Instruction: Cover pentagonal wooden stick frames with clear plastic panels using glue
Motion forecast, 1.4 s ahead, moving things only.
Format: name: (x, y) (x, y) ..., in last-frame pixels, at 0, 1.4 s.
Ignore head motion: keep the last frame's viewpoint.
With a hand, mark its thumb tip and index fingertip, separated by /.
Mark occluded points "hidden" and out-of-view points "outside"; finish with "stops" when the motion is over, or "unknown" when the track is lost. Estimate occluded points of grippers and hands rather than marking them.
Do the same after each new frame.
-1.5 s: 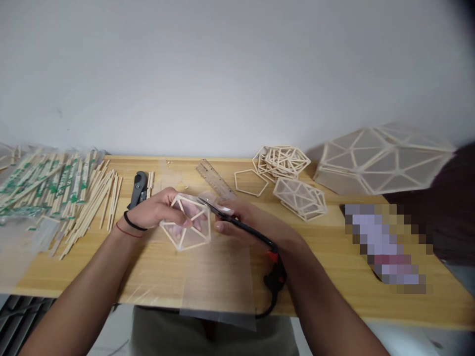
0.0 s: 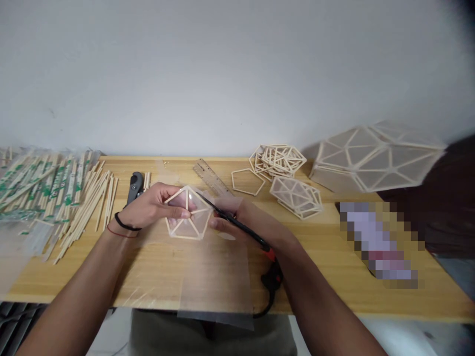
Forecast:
pentagonal stick frame with plastic panel: (188, 213) (194, 221)
left hand: (193, 217)/(192, 213) (201, 225)/(194, 224)
right hand: (203, 221)/(221, 227) (202, 216)/(200, 226)

